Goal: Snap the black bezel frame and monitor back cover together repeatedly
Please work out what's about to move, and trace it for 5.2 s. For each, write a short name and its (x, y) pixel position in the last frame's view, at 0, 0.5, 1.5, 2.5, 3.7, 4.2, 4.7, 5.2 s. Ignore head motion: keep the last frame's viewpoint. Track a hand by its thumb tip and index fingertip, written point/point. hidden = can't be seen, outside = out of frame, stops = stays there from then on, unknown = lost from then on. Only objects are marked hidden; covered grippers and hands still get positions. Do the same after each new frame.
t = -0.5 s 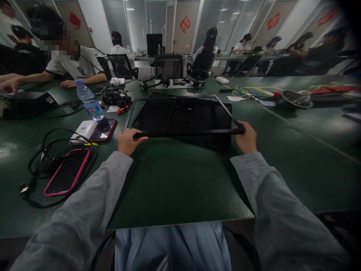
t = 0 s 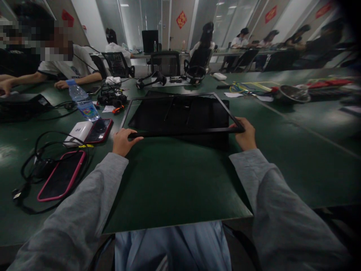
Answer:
black monitor bezel frame: (179, 114) (181, 116) (188, 110) (197, 78) (169, 119) (169, 122) (172, 114) (171, 116)
black monitor back cover: (179, 117) (179, 117) (181, 118) (179, 120) (169, 129) (169, 130) (172, 120) (171, 120)
left hand: (143, 137)/(136, 134) (144, 141)/(142, 136) (143, 140)/(140, 137) (135, 130)/(130, 130) (136, 148)/(131, 144) (141, 162)/(137, 145) (129, 127)/(125, 121) (124, 129)/(124, 126)
right hand: (234, 132)/(231, 120) (232, 130)/(230, 121) (234, 122)/(235, 123) (222, 130)/(222, 118) (218, 128)/(219, 117) (220, 131)/(221, 121) (219, 124)/(219, 116) (220, 127)/(222, 121)

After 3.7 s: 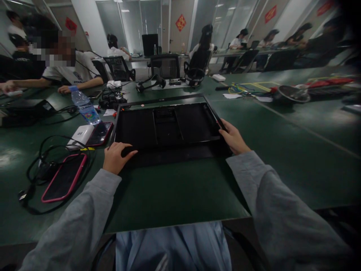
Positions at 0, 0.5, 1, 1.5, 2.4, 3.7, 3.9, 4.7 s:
black monitor back cover: (168, 132) (168, 132) (170, 122) (169, 122) (173, 122) (170, 124) stops
left hand: (135, 150)/(131, 147) (141, 164)/(136, 148) (129, 130)/(125, 124) (124, 132)/(124, 129) (128, 134)/(126, 128) (126, 134)/(123, 129) stops
right hand: (216, 130)/(216, 119) (219, 133)/(219, 123) (217, 125)/(217, 118) (219, 128)/(220, 122) (218, 124)/(220, 120) (218, 126)/(223, 125) stops

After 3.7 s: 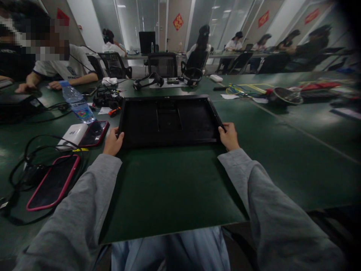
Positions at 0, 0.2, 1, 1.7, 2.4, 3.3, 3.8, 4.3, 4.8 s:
left hand: (123, 133)/(120, 129) (122, 134)/(120, 129) (122, 131)/(119, 129) (123, 134)/(121, 130) (149, 134)/(143, 124) (152, 133)/(152, 122) (123, 129)/(121, 126) stops
right hand: (217, 127)/(222, 126) (218, 128)/(222, 125) (217, 128)/(221, 125) (218, 128)/(220, 123) (204, 125)/(209, 116) (188, 129)/(189, 119) (209, 125)/(217, 117) (209, 126)/(217, 117) (175, 108)/(184, 96)

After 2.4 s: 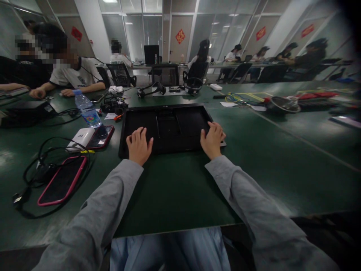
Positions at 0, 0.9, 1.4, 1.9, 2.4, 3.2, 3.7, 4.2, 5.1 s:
left hand: (151, 138)/(146, 128) (153, 137)/(154, 127) (127, 133)/(126, 131) (127, 132)/(126, 130) (128, 132)/(127, 132) (128, 132)/(127, 131) (129, 131)/(127, 131) (127, 133)/(125, 130) (120, 132)/(121, 132)
right hand: (203, 131)/(207, 122) (187, 134)/(189, 124) (208, 131)/(216, 123) (208, 131)/(216, 124) (176, 114)/(184, 104) (136, 114)/(141, 105) (141, 135)/(141, 121) (200, 138)/(204, 126) (215, 135)/(216, 129)

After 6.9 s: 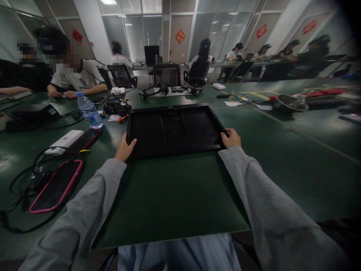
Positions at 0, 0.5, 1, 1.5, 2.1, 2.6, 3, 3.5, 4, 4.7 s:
black monitor bezel frame: (174, 131) (171, 132) (170, 132) (169, 130) (170, 131) (169, 121) (170, 126) (170, 130) (169, 132) (168, 134)
left hand: (135, 138)/(130, 131) (125, 140)/(123, 137) (125, 140)/(123, 137) (124, 140)/(122, 137) (124, 140)/(122, 136) (120, 136)/(115, 127) (122, 138)/(120, 133) (124, 140)/(122, 137) (124, 141)/(121, 137) (121, 139)/(120, 143)
right hand: (222, 134)/(223, 131) (216, 133)/(216, 131) (216, 133)/(216, 131) (216, 133)/(217, 130) (217, 134)/(216, 131) (223, 128)/(223, 124) (218, 131)/(219, 128) (216, 133)/(217, 130) (216, 134)/(216, 131) (213, 138)/(215, 131)

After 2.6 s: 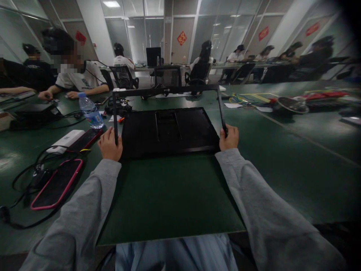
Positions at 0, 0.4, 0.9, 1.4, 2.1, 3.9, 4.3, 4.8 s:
black monitor bezel frame: (168, 122) (169, 127) (169, 131) (169, 133) (167, 135) hidden (243, 98) (190, 109)
black monitor back cover: (169, 132) (169, 132) (169, 132) (169, 134) (167, 136) hidden (273, 128) (273, 128)
left hand: (120, 137)/(115, 128) (122, 138)/(120, 133) (124, 140)/(122, 137) (124, 141)/(121, 137) (121, 139)/(120, 143) (117, 140)/(121, 142) (118, 139)/(121, 142) (120, 136)/(110, 128)
right hand: (221, 129)/(222, 125) (217, 132)/(218, 130) (215, 134)/(216, 131) (215, 136)/(215, 133) (212, 139)/(214, 133) unknown

